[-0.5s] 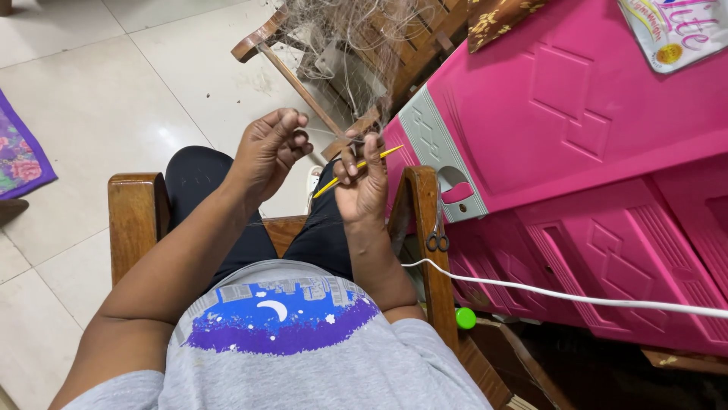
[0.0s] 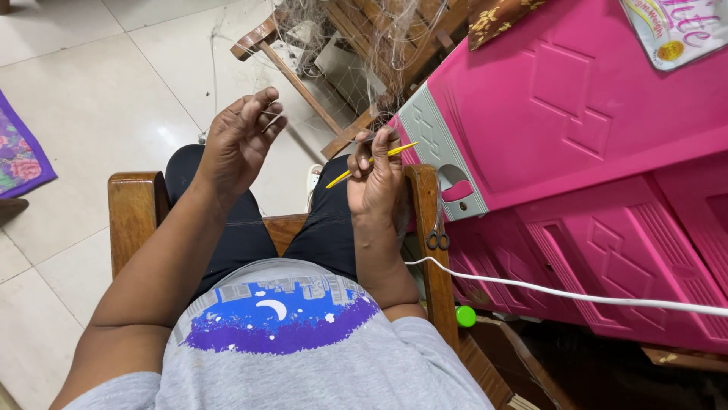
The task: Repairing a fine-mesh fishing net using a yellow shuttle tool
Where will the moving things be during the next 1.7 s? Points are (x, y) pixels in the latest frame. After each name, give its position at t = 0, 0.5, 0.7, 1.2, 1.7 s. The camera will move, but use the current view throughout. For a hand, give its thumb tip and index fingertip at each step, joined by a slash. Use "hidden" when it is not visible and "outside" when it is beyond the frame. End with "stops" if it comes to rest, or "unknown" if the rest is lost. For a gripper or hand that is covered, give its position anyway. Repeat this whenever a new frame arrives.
yellow netting shuttle: (370, 162) (370, 159) (367, 160) (347, 161) (355, 158)
fine-mesh fishing net: (366, 55) (361, 57) (357, 56) (351, 58) (357, 64)
left hand: (255, 103)/(265, 101) (217, 97)/(229, 107) (210, 93)/(219, 102) (288, 115)/(298, 77) (320, 130)/(322, 123)
right hand: (385, 134)/(380, 134) (380, 132)/(376, 134) (378, 134)/(374, 136) (348, 135)/(348, 141) (358, 132)/(356, 136)

